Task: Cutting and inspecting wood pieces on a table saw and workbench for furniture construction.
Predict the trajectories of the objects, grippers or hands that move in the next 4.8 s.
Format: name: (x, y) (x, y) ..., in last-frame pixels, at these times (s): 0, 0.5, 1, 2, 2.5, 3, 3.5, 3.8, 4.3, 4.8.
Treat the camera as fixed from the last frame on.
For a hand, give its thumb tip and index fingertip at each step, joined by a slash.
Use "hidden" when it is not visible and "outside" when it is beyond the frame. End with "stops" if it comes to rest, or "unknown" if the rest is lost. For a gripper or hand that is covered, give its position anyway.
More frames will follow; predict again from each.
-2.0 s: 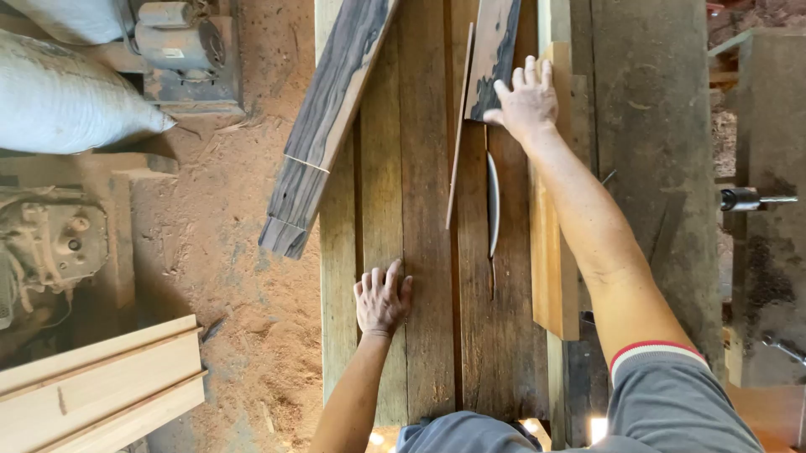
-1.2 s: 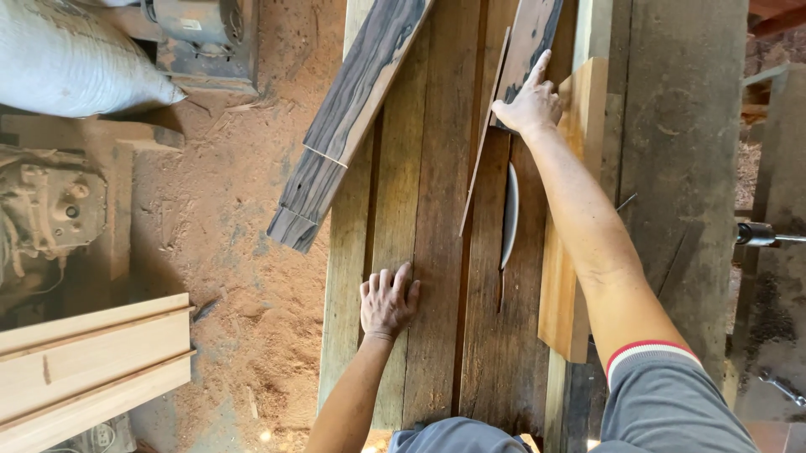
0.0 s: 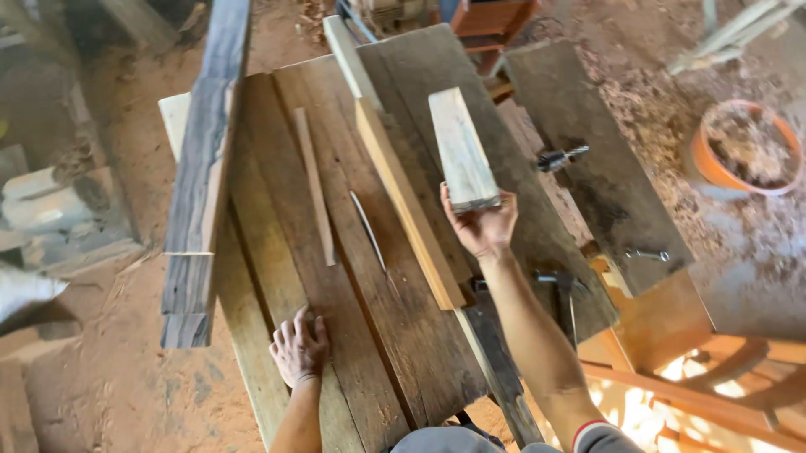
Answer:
short dark striped wood plank: (462, 148) (466, 164) (471, 153) (474, 181) (501, 226) stops
short plank with brown face and striped back: (201, 166) (201, 166) (201, 166) (201, 166) (201, 166) (241, 179) (270, 269) (300, 392) (371, 399) outside
left hand: (321, 319)/(304, 308) (326, 321)/(310, 310) (326, 318)/(309, 307) (317, 318)/(300, 308) (247, 243)/(190, 232) (271, 257)/(213, 233) (266, 378)/(276, 358) outside/(341, 451) outside (367, 441)/(381, 439)
right hand: (498, 186)/(461, 172) (510, 195)/(449, 183) (506, 171)/(449, 162) (528, 245)/(512, 253) (544, 384)/(543, 373) (500, 429)/(497, 420) (626, 414)/(643, 357) (471, 397)/(480, 358) outside outside

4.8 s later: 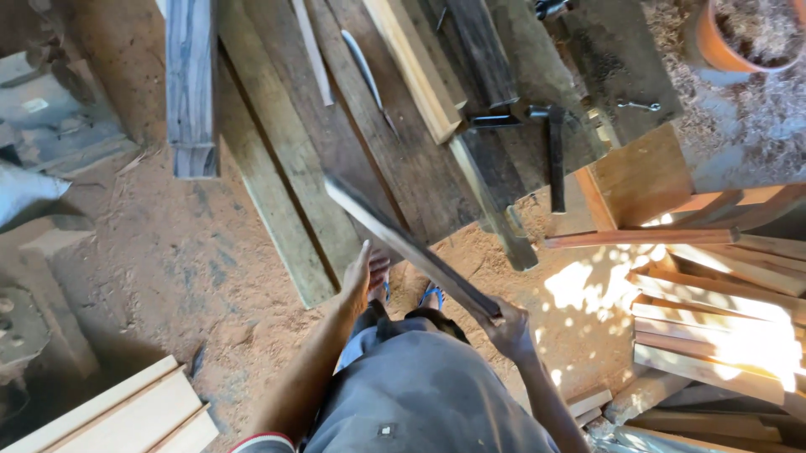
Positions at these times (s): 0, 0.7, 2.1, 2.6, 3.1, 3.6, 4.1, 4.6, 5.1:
short plank with brown face and striped back: (411, 249) (468, 246) (432, 184) (433, 180) (430, 179) (429, 178) (428, 172) (427, 168) (426, 162)
left hand: (368, 243)/(382, 251) (455, 235)/(438, 227) (441, 186)/(406, 160) (440, 181)/(404, 156) (438, 179)/(403, 154) (437, 177)/(400, 152) (435, 172)/(400, 146) (432, 167)/(397, 143) (431, 159)/(397, 135)
right hand: (473, 313)/(481, 297) (516, 309)/(506, 304) (477, 255)/(469, 265) (477, 249)/(469, 261) (474, 247)/(467, 259) (473, 244)/(466, 257) (468, 246)/(459, 260) (465, 241)/(457, 255) (463, 233)/(455, 248)

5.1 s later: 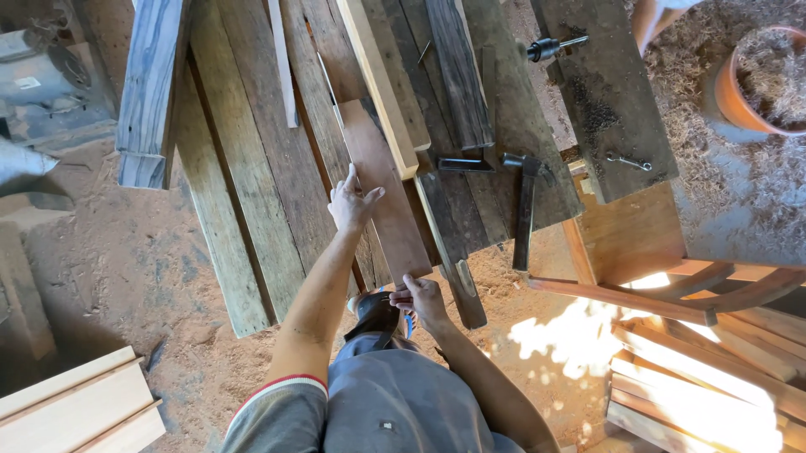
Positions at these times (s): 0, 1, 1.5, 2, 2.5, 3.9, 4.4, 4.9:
short plank with brown face and striped back: (384, 193) (382, 180) (381, 175) (379, 167) (377, 160) (369, 135) (367, 123) (367, 119)
left hand: (383, 193)/(352, 164) (385, 205)/(361, 187) (384, 200)/(359, 182) (381, 192)/(355, 173) (381, 185)/(355, 166) (379, 184)/(358, 169) (377, 172)/(356, 158) (378, 168)/(356, 153)
right hand: (407, 274)/(398, 288) (402, 263)/(393, 277) (399, 257)/(390, 270) (398, 250)/(388, 264) (397, 243)/(389, 256) (390, 218)/(383, 230) (388, 207)/(380, 218) (388, 201)/(381, 213)

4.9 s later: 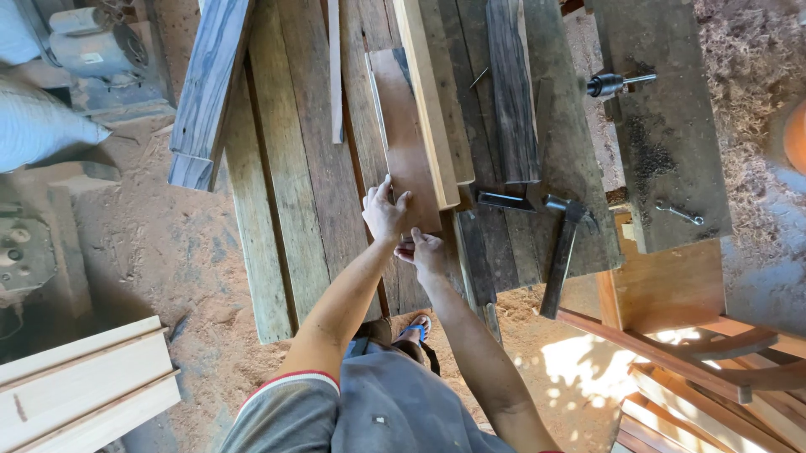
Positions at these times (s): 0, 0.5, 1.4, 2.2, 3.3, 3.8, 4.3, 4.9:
short plank with brown face and striped back: (404, 142) (405, 139) (400, 134) (399, 123) (389, 115) stops
left hand: (409, 195)/(389, 177) (410, 197)/(406, 185) (403, 236)/(408, 191) (402, 215)/(413, 182) (416, 204)/(410, 178) (408, 201)/(405, 174) (313, 227)/(299, 218) (310, 232)/(293, 221)
right hand: (414, 228)/(406, 238) (414, 225)/(404, 235) (412, 266)/(409, 269) (426, 208)/(425, 188) (419, 211)/(414, 181) (415, 208)/(411, 177) (416, 205)/(413, 176) (414, 198)/(410, 169)

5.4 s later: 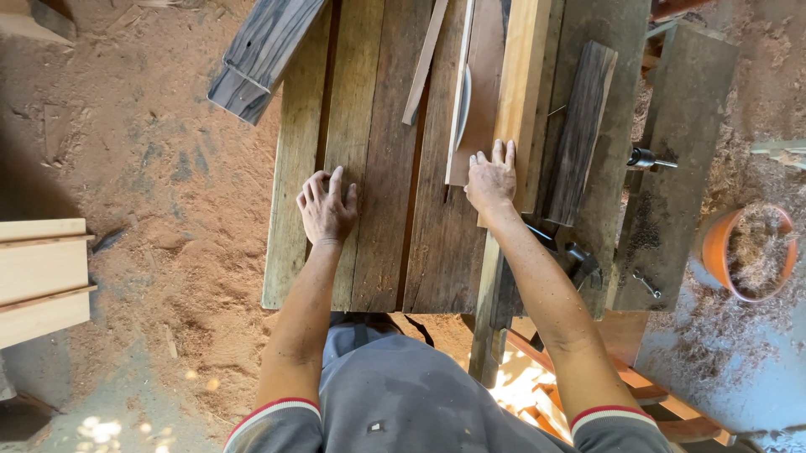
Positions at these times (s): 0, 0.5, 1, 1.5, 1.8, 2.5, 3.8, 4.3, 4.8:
short plank with brown face and striped back: (480, 89) (481, 82) (483, 76) (485, 71) (484, 68) (486, 65) outside outside outside
right hand: (467, 189)/(477, 157) (469, 177)/(475, 147) (469, 173)/(477, 144) (473, 144)/(483, 139) (472, 163)/(477, 133) (472, 136)/(482, 128) (490, 48)/(500, 21) outside (573, 216)/(572, 210)

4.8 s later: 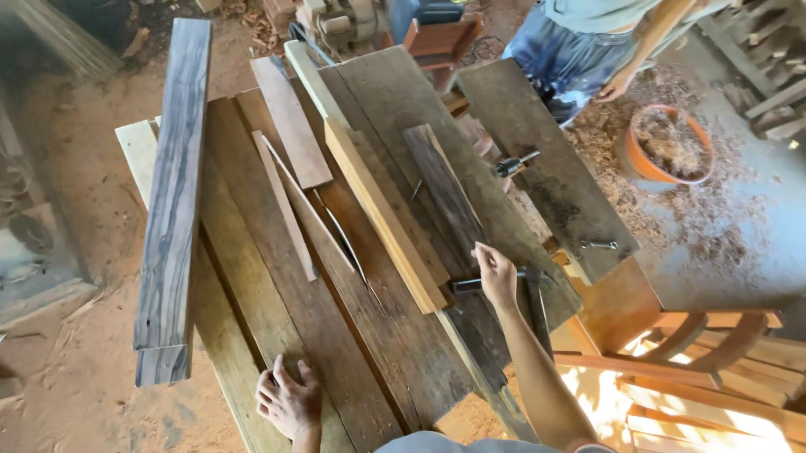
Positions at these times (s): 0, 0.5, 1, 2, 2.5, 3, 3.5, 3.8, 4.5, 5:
short plank with brown face and striped back: (291, 122) (291, 122) (291, 122) (291, 122) (291, 122) (291, 122) (291, 122) (291, 122) (291, 122) (277, 142)
right hand: (478, 250)/(477, 244) (514, 295)/(515, 282) (515, 311)/(526, 296) (512, 313)/(524, 297) (504, 323)/(517, 303) (489, 323)/(494, 311) (477, 328)/(481, 317) (475, 327)/(479, 316) (467, 236)/(469, 226) (286, 189)/(286, 177)

